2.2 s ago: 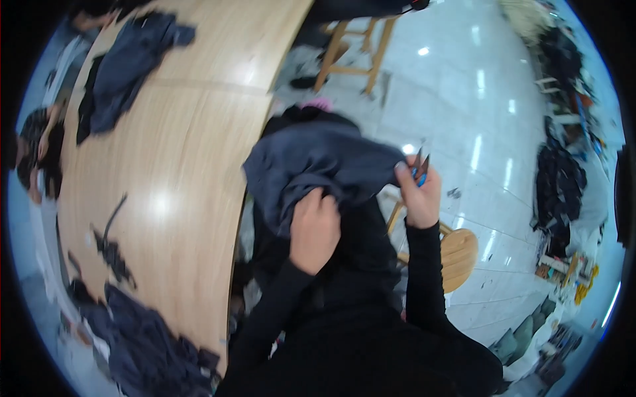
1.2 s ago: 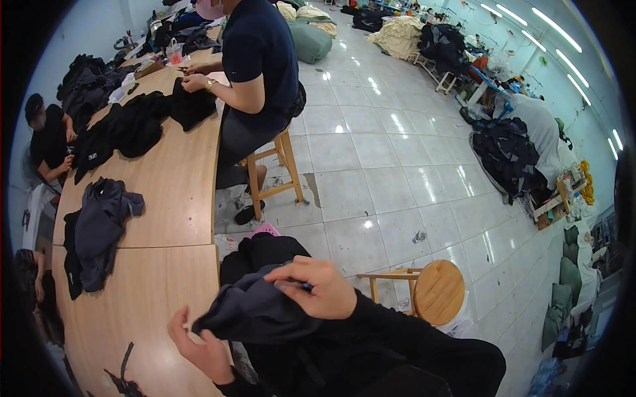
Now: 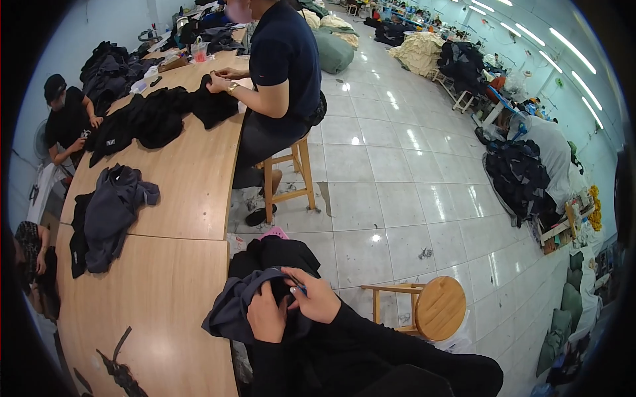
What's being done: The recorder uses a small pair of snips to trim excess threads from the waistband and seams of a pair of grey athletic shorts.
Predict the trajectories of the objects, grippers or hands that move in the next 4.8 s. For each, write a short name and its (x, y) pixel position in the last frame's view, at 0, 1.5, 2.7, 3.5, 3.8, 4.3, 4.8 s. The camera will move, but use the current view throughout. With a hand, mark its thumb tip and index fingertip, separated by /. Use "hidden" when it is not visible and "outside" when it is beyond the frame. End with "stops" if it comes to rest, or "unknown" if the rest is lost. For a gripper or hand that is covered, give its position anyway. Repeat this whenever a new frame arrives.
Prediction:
grey athletic shorts: (243, 303) (257, 303) (244, 302) (248, 309) (253, 307) (252, 304) (257, 309)
blue-handled thread snips: (298, 287) (310, 289) (322, 282) (349, 296) (330, 269) (368, 232) (308, 282)
left hand: (280, 294)/(270, 286) (224, 314)/(221, 311) (277, 315)/(273, 303) (274, 341)/(272, 337) (254, 334)/(244, 325) (225, 328)/(220, 326) (237, 358)/(236, 346)
right hand: (296, 288)/(285, 267) (300, 290)/(297, 281) (307, 289)/(304, 286) (324, 312)/(326, 311) (312, 276)/(311, 268) (338, 231)/(340, 226) (295, 285)/(290, 272)

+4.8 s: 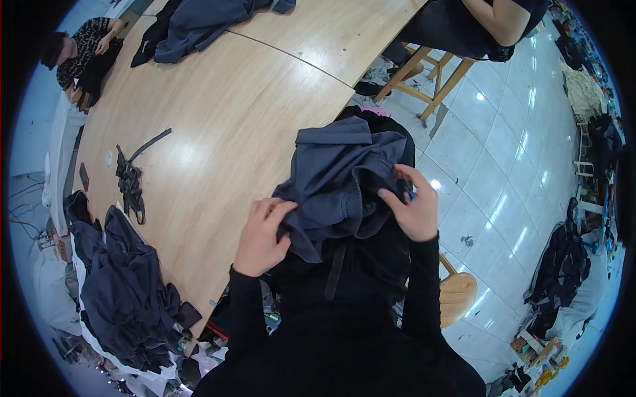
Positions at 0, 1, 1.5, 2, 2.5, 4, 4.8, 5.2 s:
grey athletic shorts: (340, 184) (371, 167) (348, 162) (365, 157) (199, 173) (124, 295) stops
blue-handled thread snips: (408, 194) (484, 202) (447, 193) (433, 196) (406, 201) (403, 181) (401, 181) (404, 186)
grey athletic shorts: (199, 22) (199, 22) (199, 22) (199, 22) (199, 22) (191, 14) (190, 79) (168, 112)
left hand: (276, 223)/(285, 209) (369, 196)/(368, 182) (360, 220)/(366, 194) (361, 227)/(346, 155) (123, 224)/(114, 212) (214, 27)/(214, 24) (228, 124)/(216, 114) (287, 383)/(365, 349)
right hand: (394, 186)/(400, 170) (461, 190)/(467, 187) (436, 191)/(441, 177) (432, 166)/(446, 147) (367, 200)/(357, 174) (390, 174)/(381, 173) stops

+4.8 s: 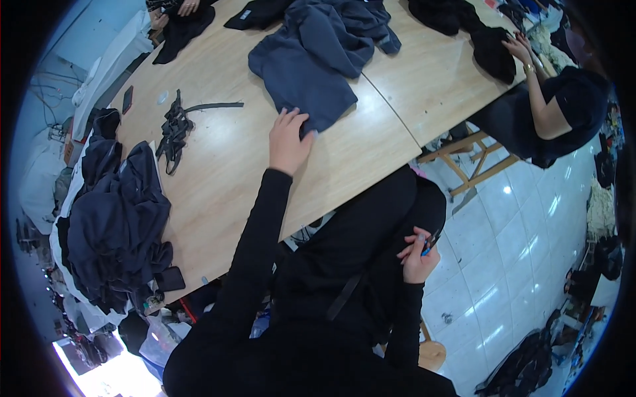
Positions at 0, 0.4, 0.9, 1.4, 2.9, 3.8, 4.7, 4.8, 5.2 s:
blue-handled thread snips: (430, 244) (431, 249) (432, 250) (432, 251) (436, 275) (433, 291) (435, 286) (421, 283) (409, 284)
grey athletic shorts: (303, 71) (330, 102) (330, 102) (318, 82) (401, 227) (406, 217) (410, 218) stops
left hand: (310, 129)/(303, 114) (349, 372)/(407, 356) (369, 364)/(419, 347) (329, 136)/(330, 132) (327, 215)/(347, 217) (381, 254)/(390, 215) (392, 263)/(390, 223) (394, 262)/(391, 223) (395, 267)/(395, 224)
right hand: (422, 234)/(415, 229) (425, 236)/(417, 231) (427, 236)/(420, 230) (425, 238)/(418, 232) (428, 269)/(421, 274) (432, 274)/(430, 267) (424, 278)/(427, 272) (413, 281)/(421, 271) (394, 278)/(412, 273)

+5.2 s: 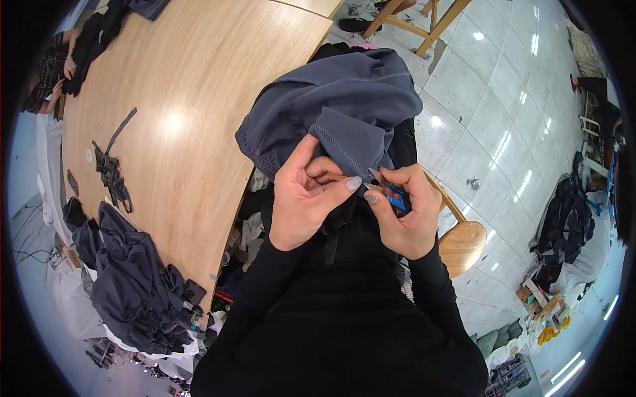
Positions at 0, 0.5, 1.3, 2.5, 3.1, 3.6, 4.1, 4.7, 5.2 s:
blue-handled thread snips: (389, 194) (391, 195) (392, 194) (409, 168) (423, 167) (418, 167) (449, 191) (461, 167) (463, 170)
grey athletic shorts: (333, 112) (334, 112) (334, 111) (334, 127) (337, 126) (336, 124) (336, 132) stops
left hand: (356, 182)/(332, 125) (358, 184)/(333, 124) (355, 184)/(332, 125) (308, 160)/(312, 147) (268, 132)/(273, 125) (299, 148)/(296, 129) (273, 182)/(268, 169) (247, 136)/(233, 121) (240, 153)/(241, 154)
right hand: (365, 194)/(386, 177) (366, 193)/(387, 182) (369, 188)/(385, 181) (390, 160)/(386, 158) (398, 169)/(391, 155) (384, 178)/(382, 142) (440, 173)/(444, 147) (446, 156)/(449, 143) (440, 161)/(448, 151)

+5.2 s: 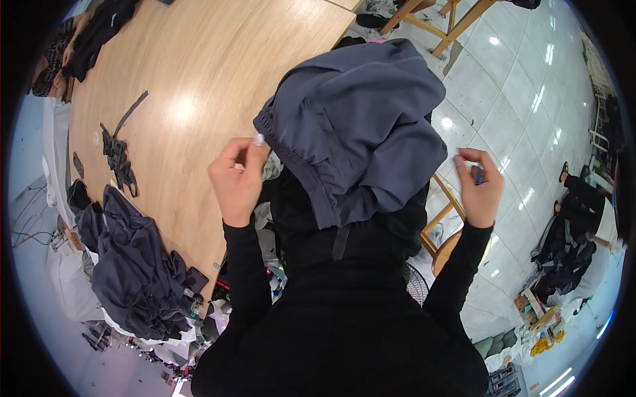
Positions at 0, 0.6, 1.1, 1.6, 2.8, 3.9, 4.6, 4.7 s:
blue-handled thread snips: (477, 175) (448, 178) (397, 194) (459, 123) (450, 166) (468, 168) (452, 172) (446, 175)
grey athletic shorts: (355, 129) (354, 129) (354, 127) (368, 131) (376, 102) (367, 108) (364, 102) (363, 101)
left hand: (256, 141)/(256, 142) (315, 168)/(306, 165) (311, 157)/(298, 160) (294, 118)/(267, 88) (343, 151)/(340, 126) (321, 134)/(333, 144) (290, 123)/(308, 110) (288, 122)/(305, 99)
right hand: (455, 164)/(463, 155) (432, 164)/(436, 162) (373, 175)/(377, 170) (444, 102)/(458, 89) (441, 158)/(448, 138) (465, 156)/(459, 148) (450, 159)/(447, 147) (444, 158)/(440, 142)

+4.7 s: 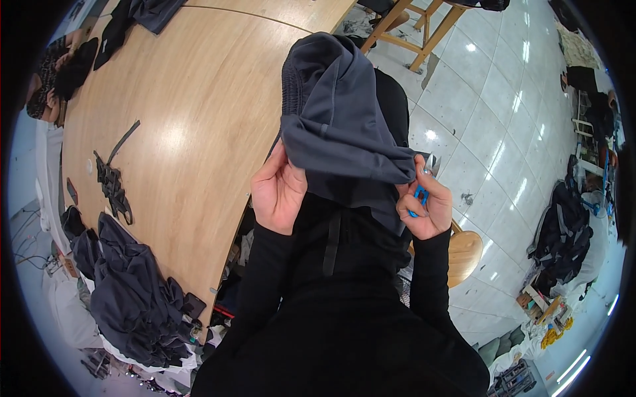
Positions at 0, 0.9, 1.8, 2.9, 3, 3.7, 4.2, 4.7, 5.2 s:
blue-handled thread snips: (424, 186) (434, 183) (400, 201) (390, 202) (391, 202) (393, 200) (401, 196) (417, 186) (534, 187)
grey athletic shorts: (340, 124) (338, 119) (343, 117) (342, 117) (342, 117) (341, 117) (341, 116) (343, 128) (356, 115)
left hand: (271, 150)/(285, 127) (360, 180)/(372, 174) (366, 193)/(362, 187) (356, 191)/(348, 176) (357, 192)/(350, 177) (355, 188)/(348, 173) (348, 181)/(347, 167) (285, 124)/(284, 116) (206, 151)/(197, 128)
right hand: (421, 169)/(416, 155) (417, 180)/(419, 165) (386, 183)/(388, 181) (366, 197)/(386, 189) (366, 197)/(385, 191) (368, 191)/(384, 194) (372, 180)/(382, 170) (395, 166)/(410, 148) (520, 160)/(535, 158)

